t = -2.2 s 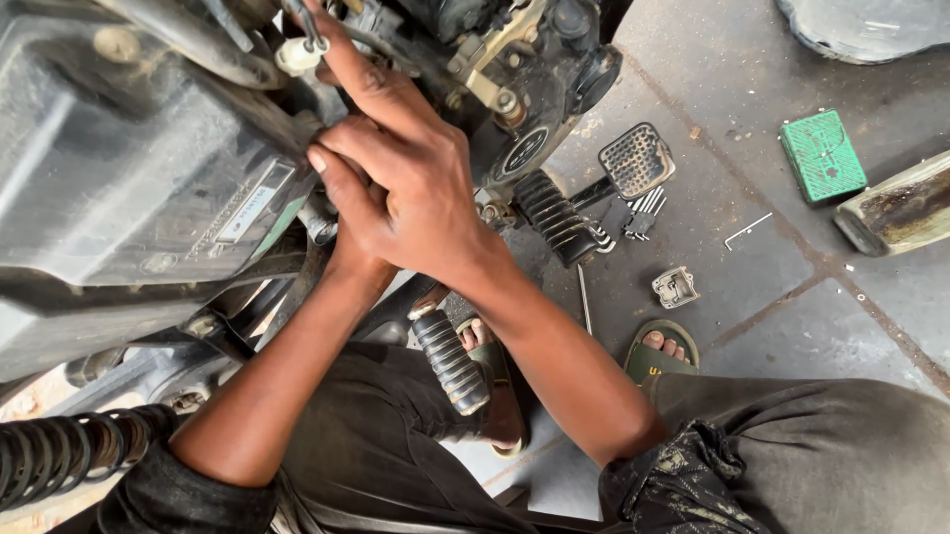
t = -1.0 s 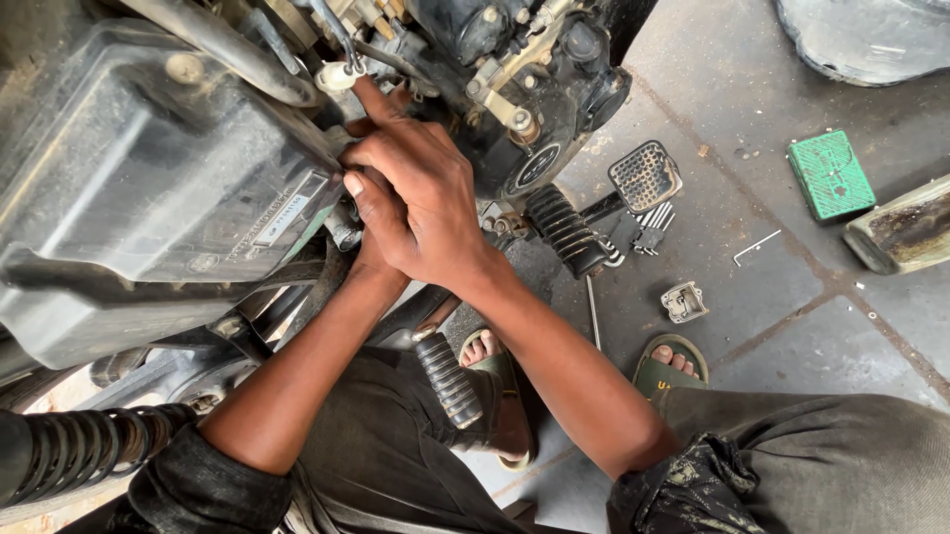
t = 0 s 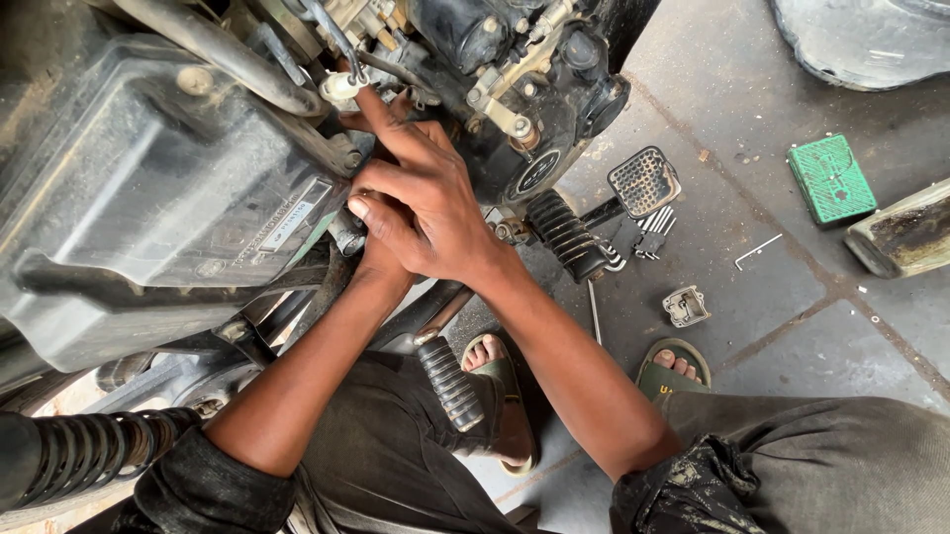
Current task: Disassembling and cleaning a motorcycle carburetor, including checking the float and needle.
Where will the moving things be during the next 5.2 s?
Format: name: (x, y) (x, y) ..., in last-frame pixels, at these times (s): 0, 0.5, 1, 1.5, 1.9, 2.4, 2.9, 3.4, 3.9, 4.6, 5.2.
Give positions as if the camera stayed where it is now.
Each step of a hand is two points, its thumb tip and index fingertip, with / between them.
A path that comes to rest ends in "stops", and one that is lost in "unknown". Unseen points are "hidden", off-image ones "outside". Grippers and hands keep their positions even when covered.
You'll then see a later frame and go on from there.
left hand: (437, 183)/(421, 140) (422, 178)/(430, 151) (437, 187)/(413, 105) (437, 192)/(412, 107) (439, 190)/(411, 112) (439, 191)/(411, 117) (436, 194)/(409, 113) (426, 172)/(383, 103) (424, 180)/(334, 73) (419, 191)/(356, 83) (418, 185)/(337, 77)
right hand: (361, 207)/(363, 198) (346, 208)/(349, 192) (347, 45)/(366, 12) (324, 25)/(352, 32) (341, 26)/(350, 69) (331, 31)/(357, 93) (344, 17)/(356, 85) (409, 64)/(404, 76) (385, 75)/(376, 50) (386, 98)/(361, 59) (385, 104)/(357, 59)

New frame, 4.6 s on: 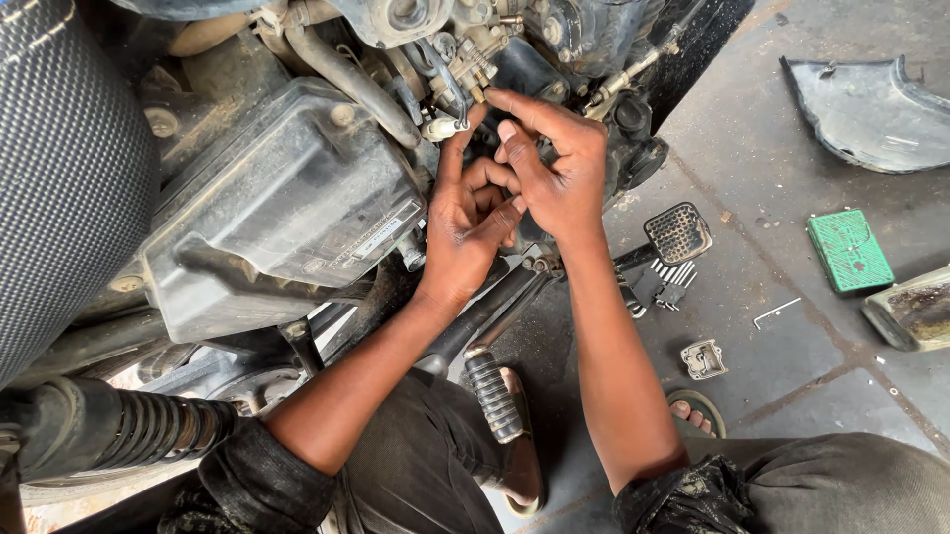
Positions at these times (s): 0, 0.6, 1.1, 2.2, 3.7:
right hand: (506, 126)/(494, 92) (505, 130)/(492, 92) (509, 124)/(496, 95) (495, 135)/(500, 93) (485, 139)/(497, 98)

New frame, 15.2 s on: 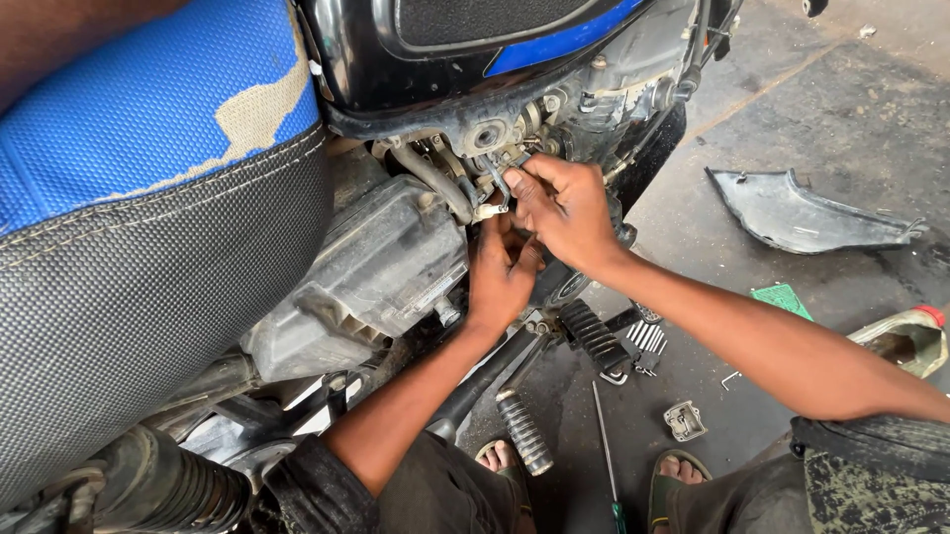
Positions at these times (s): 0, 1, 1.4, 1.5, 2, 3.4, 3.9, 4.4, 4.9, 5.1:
left hand: (537, 246)/(505, 196) (537, 244)/(507, 192) (535, 246)/(507, 195) (536, 248)/(508, 196) (537, 251)/(511, 198) (528, 261)/(497, 215) (550, 269)/(510, 204) (540, 252)/(494, 189) stops
right hand: (508, 176)/(519, 203) (528, 145)/(529, 172) (520, 150)/(516, 160) (519, 151)/(514, 155) (513, 157)/(513, 150) (549, 197)/(538, 182) (540, 206)/(528, 199) (544, 201)/(522, 178) (534, 219)/(515, 201) (530, 222)/(510, 203)

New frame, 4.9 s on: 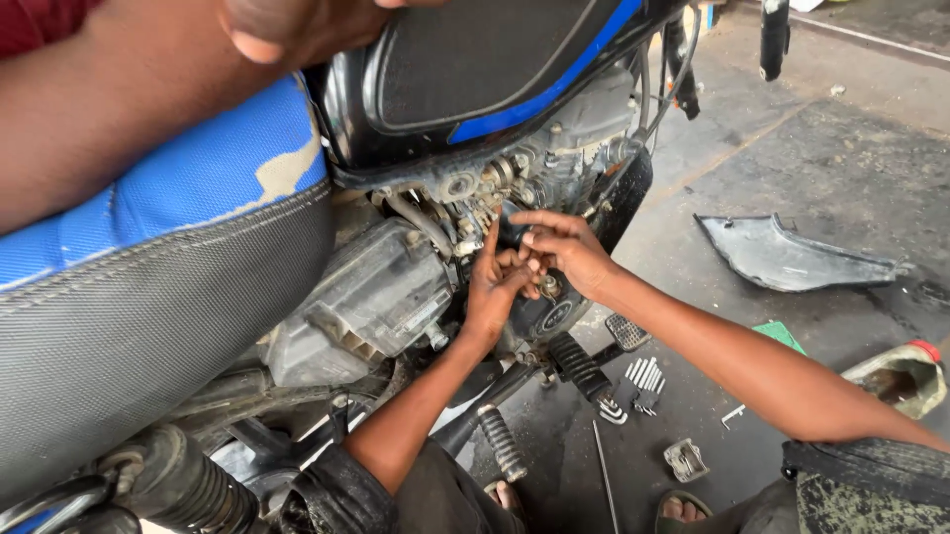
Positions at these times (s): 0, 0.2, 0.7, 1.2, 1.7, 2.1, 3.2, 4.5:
left hand: (535, 266)/(494, 211) (535, 269)/(490, 215) (526, 276)/(506, 245) (530, 272)/(503, 225) (528, 268)/(495, 221) (521, 263)/(487, 212) (489, 241)/(494, 219) (498, 243)/(492, 218)
right hand: (529, 237)/(512, 221) (525, 239)/(508, 223) (523, 249)/(509, 230) (515, 245)/(499, 224) (521, 244)/(502, 223) (516, 240)/(500, 219) (494, 230)/(496, 237) (495, 229)/(496, 247)

